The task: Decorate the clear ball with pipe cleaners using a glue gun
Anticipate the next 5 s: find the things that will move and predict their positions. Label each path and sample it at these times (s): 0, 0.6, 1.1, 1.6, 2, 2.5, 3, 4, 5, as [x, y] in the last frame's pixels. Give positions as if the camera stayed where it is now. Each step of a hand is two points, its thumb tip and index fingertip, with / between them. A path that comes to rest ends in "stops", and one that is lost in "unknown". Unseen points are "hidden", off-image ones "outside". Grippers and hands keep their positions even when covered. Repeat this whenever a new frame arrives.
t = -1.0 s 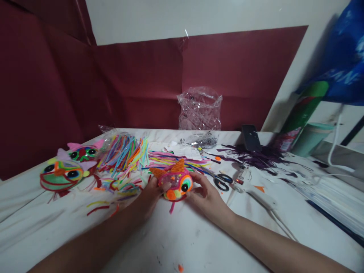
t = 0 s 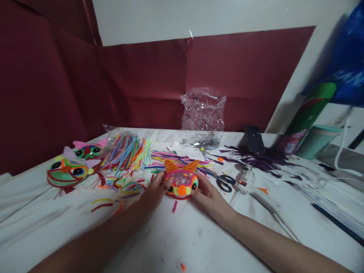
left hand: [174, 177]/[174, 176] [171, 179]/[172, 177] [174, 183]/[173, 176] [174, 184]/[173, 176] [175, 186]/[172, 175] [175, 185]/[172, 175] [175, 185]/[173, 175] [175, 185]/[173, 175] [181, 193]/[172, 172]
right hand: [189, 190]/[188, 175] [189, 194]/[188, 175] [189, 195]/[188, 175] [186, 197]/[187, 177] [185, 197]/[187, 176] [186, 197]/[188, 176] [187, 198]/[188, 178] [185, 198]/[187, 178] [185, 189]/[185, 179]

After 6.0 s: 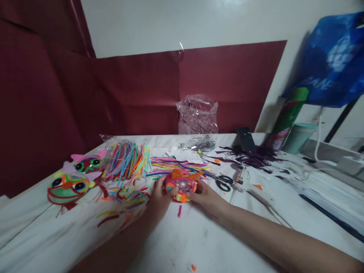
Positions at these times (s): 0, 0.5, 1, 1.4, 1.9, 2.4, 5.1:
clear ball decorated with pink and orange pipe cleaners: [181, 187] [182, 194] [156, 177] [152, 177] [149, 175] [148, 175] [146, 173]
right hand: [185, 195]/[185, 181] [190, 206]/[185, 188] [190, 166]/[190, 167] [177, 167]/[175, 170] [176, 168]/[173, 170] [176, 173]/[172, 176] [174, 163]/[174, 161]

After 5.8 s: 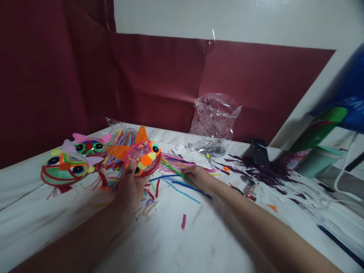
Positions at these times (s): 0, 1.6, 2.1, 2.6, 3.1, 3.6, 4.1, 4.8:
clear ball decorated with pink and orange pipe cleaners: [143, 157] [159, 169] [176, 192] stops
long pink pipe cleaner: hidden [248, 106] [196, 191] [197, 196] [215, 213] [229, 220] [186, 199] [188, 200]
left hand: [134, 156]/[136, 147] [155, 167]/[154, 157] [177, 198]/[169, 176] [178, 200]/[165, 175] [171, 188]/[165, 176] [169, 186]/[167, 178] [171, 188]/[168, 178] [174, 190]/[168, 178]
right hand: [189, 174]/[181, 174] [247, 85]/[224, 109] [192, 190]/[200, 204] [191, 193]/[194, 203] [188, 198]/[188, 204] [187, 209]/[178, 204] [184, 211]/[181, 211] [191, 205]/[185, 210]

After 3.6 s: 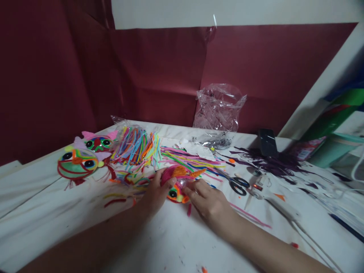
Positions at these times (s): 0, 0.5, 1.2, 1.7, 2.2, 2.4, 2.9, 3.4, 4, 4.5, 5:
long pink pipe cleaner: [232, 206] [189, 188] [191, 189] [191, 192] [185, 187] [193, 194] [198, 192] [202, 200] [208, 217] [199, 201] [177, 181]
left hand: [174, 177]/[171, 170] [175, 178]/[172, 170] [178, 180]/[172, 170] [175, 180]/[170, 170] [175, 183]/[175, 178] [181, 192]/[183, 197] [177, 188]/[176, 196] [176, 193]/[182, 194] [178, 219]/[180, 230] [150, 241]/[153, 222] [140, 220]/[135, 237]
right hand: [191, 196]/[182, 193] [188, 198]/[185, 199] [194, 193]/[189, 198] [192, 197]/[187, 200] [193, 190]/[191, 197] [191, 194]/[191, 202] [200, 190]/[200, 200] [212, 197]/[211, 209] [218, 218]/[216, 234] [232, 201]/[235, 215] [279, 163]/[258, 160]

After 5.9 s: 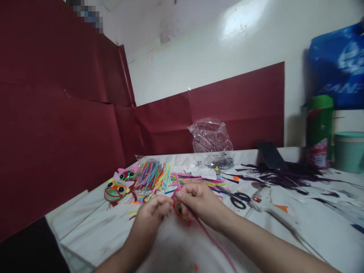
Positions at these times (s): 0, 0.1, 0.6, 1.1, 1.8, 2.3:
clear ball decorated with pink and orange pipe cleaners: [183, 208] [183, 208] [183, 208] [183, 208] [183, 208] [182, 198]
long pink pipe cleaner: [202, 227] [176, 198] [174, 225] [179, 211] [186, 200] [238, 211]
left hand: [173, 205]/[171, 213] [169, 196]/[169, 198] [169, 221]/[161, 227] [175, 208]/[176, 209] [177, 196]/[175, 200] [185, 208]/[180, 184]
right hand: [172, 194]/[181, 208] [172, 205]/[183, 218] [182, 229]/[189, 244] [179, 215]/[191, 228] [192, 197]/[195, 208] [200, 179]/[204, 186]

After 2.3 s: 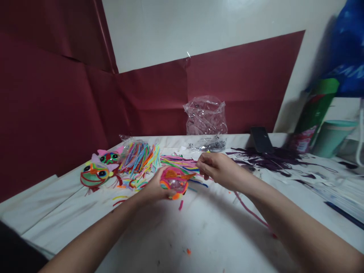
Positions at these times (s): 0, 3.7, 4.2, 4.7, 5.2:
clear ball decorated with pink and orange pipe cleaners: [174, 183] [166, 197] [171, 187] [172, 188] [174, 191]
long pink pipe cleaner: [239, 199] [212, 215] stops
white glue gun: [274, 199] [274, 199] [274, 199] [280, 192] [196, 214]
left hand: [177, 194]/[172, 169] [178, 198]/[169, 176] [175, 189]/[170, 171] [176, 188]/[170, 172] [183, 204]/[173, 174]
right hand: [199, 165]/[202, 173] [136, 168]/[130, 172] [268, 170]/[265, 171] [278, 195]/[276, 198] [210, 237]/[207, 238]

